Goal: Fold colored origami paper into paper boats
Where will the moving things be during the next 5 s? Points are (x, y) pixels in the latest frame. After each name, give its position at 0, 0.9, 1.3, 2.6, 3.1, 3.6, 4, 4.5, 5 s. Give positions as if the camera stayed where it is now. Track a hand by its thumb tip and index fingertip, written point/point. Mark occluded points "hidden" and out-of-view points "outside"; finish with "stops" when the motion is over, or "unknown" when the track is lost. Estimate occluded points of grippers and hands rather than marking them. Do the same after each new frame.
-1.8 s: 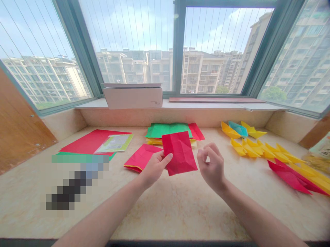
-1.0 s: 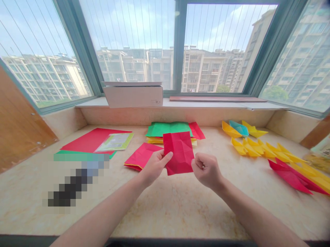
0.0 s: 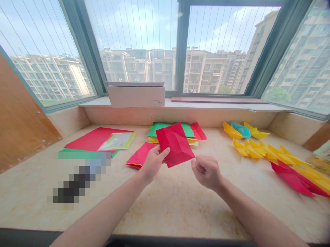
left hand: (172, 148)/(173, 145) (174, 150)/(175, 146) (174, 150)/(176, 146) (174, 150)/(176, 154) (175, 151)/(176, 160) stops
right hand: (195, 164)/(205, 174) (195, 165)/(203, 175) (195, 166)/(203, 175) (186, 153)/(186, 149) stops

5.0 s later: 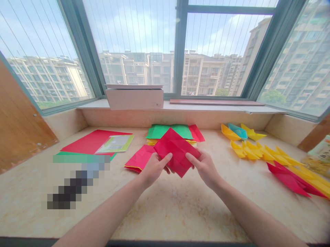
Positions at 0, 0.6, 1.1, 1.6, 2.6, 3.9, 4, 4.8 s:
red origami paper sheet: (176, 152) (178, 150) (181, 146) (182, 144) (180, 149) (178, 161) (177, 161) (178, 158)
left hand: (175, 153)/(174, 162) (168, 148)/(167, 155) (170, 149)/(169, 155) (168, 148)/(168, 156) (166, 147)/(168, 153) (166, 149)/(167, 154) (166, 149)/(167, 154) (168, 149)/(169, 153)
right hand: (187, 153)/(185, 152) (182, 159)/(183, 160) (189, 150)/(187, 149) (189, 150)/(188, 149) (187, 153)/(184, 151) (190, 158)/(184, 155) (190, 160)/(182, 158) (190, 151)/(186, 146)

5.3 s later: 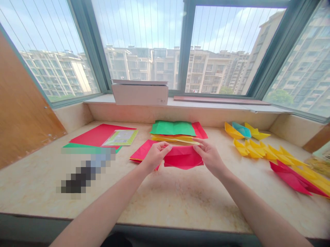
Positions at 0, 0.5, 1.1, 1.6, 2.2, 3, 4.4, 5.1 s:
red origami paper sheet: (183, 156) (185, 165) (181, 147) (185, 166) (182, 161) (173, 154) (176, 157) (177, 156)
left hand: (174, 146)/(174, 150) (180, 157)/(177, 161) (178, 148)/(179, 146) (184, 156)/(181, 167) (180, 149)/(181, 163) (169, 143)/(175, 145) (174, 145)/(180, 149) (176, 146)/(182, 152)
right hand: (194, 145)/(191, 139) (193, 149)/(190, 144) (191, 145)/(184, 148) (186, 156)/(178, 154) (180, 159)/(179, 150) (182, 163)/(172, 152) (179, 161)/(175, 155) (178, 160)/(180, 170)

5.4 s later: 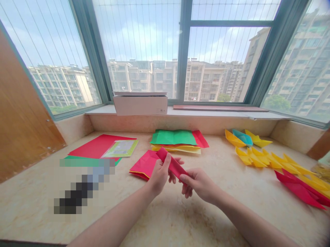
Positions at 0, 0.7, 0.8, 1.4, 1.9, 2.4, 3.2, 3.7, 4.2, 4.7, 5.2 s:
red origami paper sheet: (174, 167) (176, 162) (177, 164) (175, 164) (183, 179) (183, 182) (183, 182) (185, 181) (186, 183) (183, 181) (179, 178)
left hand: (171, 153)/(181, 161) (170, 157)/(177, 153) (174, 159)/(179, 153) (177, 157)/(178, 163) (188, 172)/(187, 173) (184, 165)/(189, 172) (181, 163)/(183, 173) (185, 168)/(185, 168) (187, 173)/(188, 178) (187, 172)/(183, 177) (185, 169)/(185, 169)
right hand: (179, 174)/(180, 185) (183, 170)/(180, 183) (183, 171)/(180, 187) (181, 172)/(177, 174) (185, 167)/(180, 165) (186, 167)/(182, 162) (191, 169)/(182, 167) (187, 164)/(185, 159) (188, 163)/(185, 166) (185, 167)/(182, 172) (186, 166)/(186, 175)

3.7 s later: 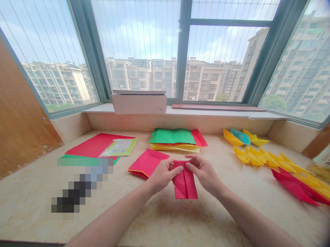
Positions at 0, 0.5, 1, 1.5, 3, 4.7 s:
red origami paper sheet: (185, 180) (185, 181) (182, 180) (178, 177) (177, 169) (187, 172)
left hand: (184, 166)/(185, 166) (186, 171)/(187, 177) (186, 171)/(182, 176) (184, 167)/(185, 167) (176, 164)/(178, 155) unknown
right hand: (186, 163)/(184, 157) (188, 162)/(184, 165) (185, 165)/(181, 171) (185, 165)/(185, 173) (187, 163)/(186, 170) (192, 162)/(189, 162)

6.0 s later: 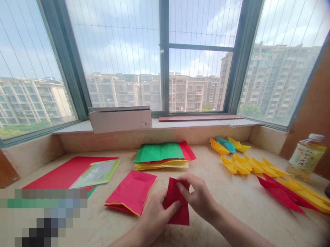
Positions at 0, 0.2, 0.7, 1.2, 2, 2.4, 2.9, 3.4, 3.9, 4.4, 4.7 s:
red origami paper sheet: (177, 202) (177, 202) (178, 202) (177, 198) (181, 191) (174, 194) (177, 195) (171, 190) (176, 186) stops
left hand: (181, 203)/(181, 200) (181, 202)/(181, 200) (181, 203)/(181, 202) (180, 198)/(182, 189) (181, 214)/(182, 184) (177, 191)/(175, 186) (176, 190)/(176, 185) (170, 183)/(170, 180) (173, 186)/(176, 190) (173, 188)/(176, 194) (166, 183)/(170, 177)
right hand: (180, 185)/(177, 184) (180, 184)/(177, 184) (179, 185)/(176, 184) (175, 190)/(173, 188) (183, 180)/(177, 176) (181, 190)/(169, 181) (181, 192)/(168, 184) (178, 189)/(171, 182) (181, 181)/(181, 162) (180, 177)/(177, 186) (180, 177)/(179, 188)

